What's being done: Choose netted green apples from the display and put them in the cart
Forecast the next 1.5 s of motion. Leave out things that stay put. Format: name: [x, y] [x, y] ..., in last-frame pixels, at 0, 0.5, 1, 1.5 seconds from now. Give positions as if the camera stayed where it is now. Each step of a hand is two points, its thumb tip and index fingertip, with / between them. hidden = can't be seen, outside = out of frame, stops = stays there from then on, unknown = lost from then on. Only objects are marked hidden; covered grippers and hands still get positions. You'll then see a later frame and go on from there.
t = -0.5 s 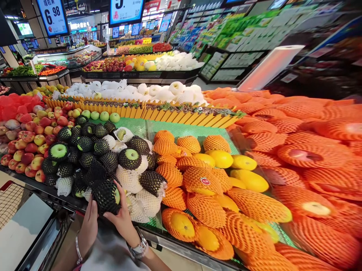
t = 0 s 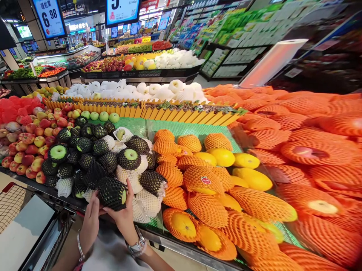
green apple in black foam net: [112, 193] [109, 200] [94, 191] [66, 129]
left hand: [96, 197]/[97, 190] [112, 217]/[110, 187] [99, 201]/[81, 170] [72, 135]/[61, 122]
right hand: [103, 203]/[127, 179] [101, 213]/[118, 178] [117, 198]/[119, 176] [110, 195]/[104, 186]

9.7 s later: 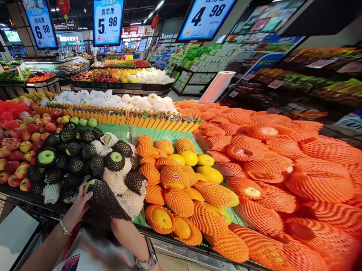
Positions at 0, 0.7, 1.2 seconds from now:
green apple in black foam net: [102, 197] [102, 197] [92, 192]
left hand: [93, 192]/[91, 184] [93, 198]/[90, 182] [79, 187]/[79, 179]
right hand: [111, 222]/[96, 212] [106, 207]/[97, 193] [110, 200]/[102, 200]

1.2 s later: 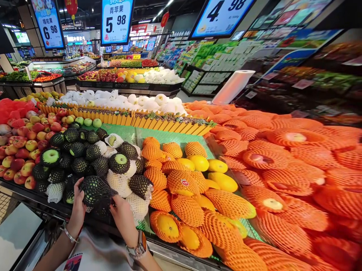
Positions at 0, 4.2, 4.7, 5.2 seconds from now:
green apple in black foam net: [95, 193] hidden hidden [142, 163]

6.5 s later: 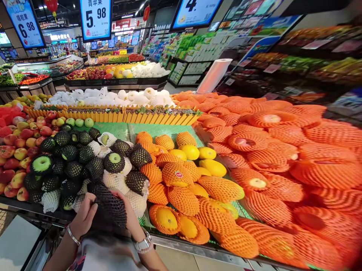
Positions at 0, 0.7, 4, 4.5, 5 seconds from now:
green apple: [89, 123] [89, 123] [105, 114] [99, 185] [90, 197]
black foam net sleeve: [109, 205] [105, 196] hidden hidden [111, 212]
left hand: [93, 202]/[95, 204] [102, 208]/[105, 201] [108, 115]/[100, 111] [89, 174]/[105, 180] [88, 198]/[88, 183]
right hand: [113, 197]/[112, 194] [121, 196]/[123, 199] unknown

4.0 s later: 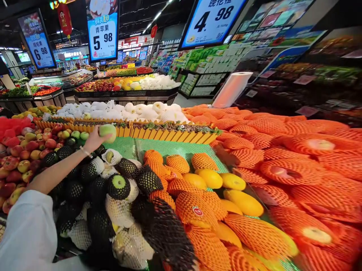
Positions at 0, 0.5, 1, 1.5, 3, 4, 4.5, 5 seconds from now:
green apple: [107, 133] [95, 220] [84, 234] [87, 236] [96, 235] [86, 233] [91, 232] [93, 231]
black foam net sleeve: hidden hidden [108, 253] [100, 244] [100, 239] [88, 235] [93, 232] [94, 233]
left hand: [111, 134]/[103, 128] [83, 207]/[103, 212] [79, 238]/[84, 213] [83, 241]/[86, 215] [90, 232]/[92, 219] [79, 230]/[78, 216] [82, 229]/[82, 213] [82, 234]/[83, 215]

